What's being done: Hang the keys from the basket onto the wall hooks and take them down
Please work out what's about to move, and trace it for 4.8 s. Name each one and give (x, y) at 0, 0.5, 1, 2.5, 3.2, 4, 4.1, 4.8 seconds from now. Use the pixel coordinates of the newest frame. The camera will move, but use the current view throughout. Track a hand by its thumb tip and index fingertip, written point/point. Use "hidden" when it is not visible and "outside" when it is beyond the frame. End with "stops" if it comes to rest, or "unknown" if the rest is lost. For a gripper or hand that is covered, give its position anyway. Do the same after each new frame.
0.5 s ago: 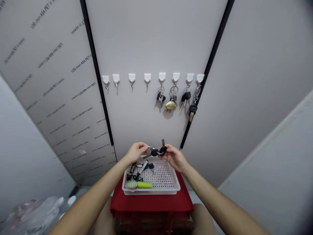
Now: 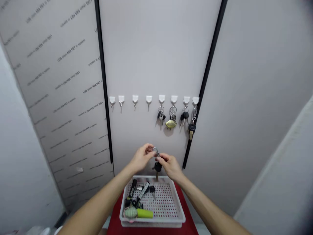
black-headed keys on a silver clip: (157, 162) (150, 119) (146, 122) stops
lime-green keychain with bow and black strap: (139, 212) (139, 212) (139, 212) (152, 178) (157, 169) (151, 188) (151, 192) (137, 154)
left hand: (155, 154)/(156, 152) (149, 133)/(150, 124) (140, 147)/(141, 140) (143, 181)/(146, 178) (141, 174)/(147, 178) (144, 166)/(142, 173) (145, 167)/(142, 173) (135, 122)/(135, 125)
right hand: (157, 156)/(154, 159) (149, 113)/(148, 120) (150, 126)/(149, 124) (151, 175)/(149, 178) (158, 166)/(154, 167) (153, 196)/(151, 196) (154, 193)/(155, 196) (134, 114)/(137, 113)

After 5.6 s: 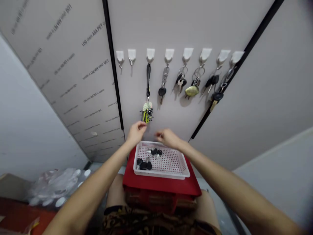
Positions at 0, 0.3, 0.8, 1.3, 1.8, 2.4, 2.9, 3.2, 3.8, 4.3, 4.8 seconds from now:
small bunch of black-headed keys: (156, 152) (157, 153) (156, 144) (141, 117) (132, 68) (131, 77) stops
small ring of black-headed keys: (146, 166) (146, 166) (146, 166) (146, 166) (146, 166) (146, 166) (144, 165) (148, 166) (144, 145) (127, 79) (120, 77)
left hand: (145, 127)/(147, 125) (149, 155)/(152, 151) (153, 147)/(155, 143) (141, 117)/(141, 112) (129, 65)/(128, 68) (136, 137)/(137, 133) (142, 152)/(144, 150) (141, 153)/(144, 151) (142, 147)/(146, 142) (123, 79)/(123, 81) (117, 70)/(116, 75)
right hand: (157, 138)/(154, 137) (160, 157)/(156, 153) (160, 143)/(157, 143) (143, 110)/(142, 109) (133, 59)/(129, 59) (145, 150)/(142, 148) (146, 167)/(143, 165) (151, 158)/(149, 159) (146, 141)/(147, 145) (125, 73)/(125, 77) (119, 65)/(119, 66)

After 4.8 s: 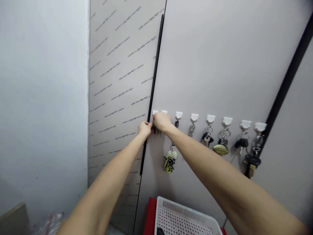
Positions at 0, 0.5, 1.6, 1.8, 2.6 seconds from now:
small ring of black-headed keys: (154, 127) (154, 129) (154, 129) (154, 129) (158, 120)
left hand: (153, 123)/(151, 126) (157, 182)/(157, 179) (217, 163)/(195, 133) (173, 139)/(161, 127) (162, 121)/(161, 121)
right hand: (156, 120)/(155, 120) (181, 198)/(176, 200) (217, 168)/(219, 142) (202, 155)/(197, 145) (204, 130)/(197, 130)

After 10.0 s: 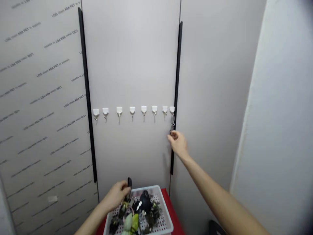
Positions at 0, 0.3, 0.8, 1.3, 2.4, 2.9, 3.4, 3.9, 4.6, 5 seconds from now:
lime-green keychain with bow and black strap: (131, 221) (129, 227) stops
black-headed keys on a carabiner: (173, 131) (174, 126) (157, 182) (149, 222) (149, 222) (146, 214) (143, 208) (146, 190) (174, 135) (172, 133)
left hand: (131, 188)/(131, 191) (125, 203)/(127, 200) (131, 198)/(132, 192) (135, 148)/(140, 162) (141, 149)/(143, 172) (142, 185)/(140, 196) (138, 214)/(140, 207) (144, 187)/(143, 195) (173, 148)/(173, 138) (172, 149)/(170, 141)
right hand: (165, 140)/(165, 139) (175, 122)/(174, 124) (153, 172)/(150, 175) (150, 144)/(149, 160) (162, 146)/(164, 167) (141, 189)/(145, 200) (147, 209)/(146, 208) (150, 188)/(149, 184) (172, 126)/(170, 129) (172, 122)/(171, 124)

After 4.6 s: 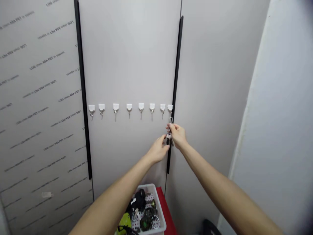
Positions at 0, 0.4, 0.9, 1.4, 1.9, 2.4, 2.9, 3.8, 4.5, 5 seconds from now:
long keys with black oval heads: (138, 199) (138, 199) (138, 199) (139, 201) (147, 173) (162, 124) stops
ring of black and silver keys: hidden hidden hidden hidden hidden hidden hidden hidden (139, 190) (133, 206)
left hand: (168, 146)/(170, 137) (167, 148)/(166, 140) (135, 197)/(138, 192) (137, 208)/(139, 198) (144, 179)/(144, 170) (161, 136)/(160, 124) (150, 150)/(149, 140) (125, 208)/(129, 200) (135, 194)/(138, 190) (131, 200)/(133, 197)
right hand: (169, 124)/(166, 127) (169, 120)/(168, 123) (145, 188)/(143, 187) (141, 194)/(140, 196) (147, 168)/(148, 170) (165, 117)/(165, 118) (168, 120)/(165, 117) (138, 199)/(137, 201) (141, 184)/(142, 187) (151, 212)/(147, 211)

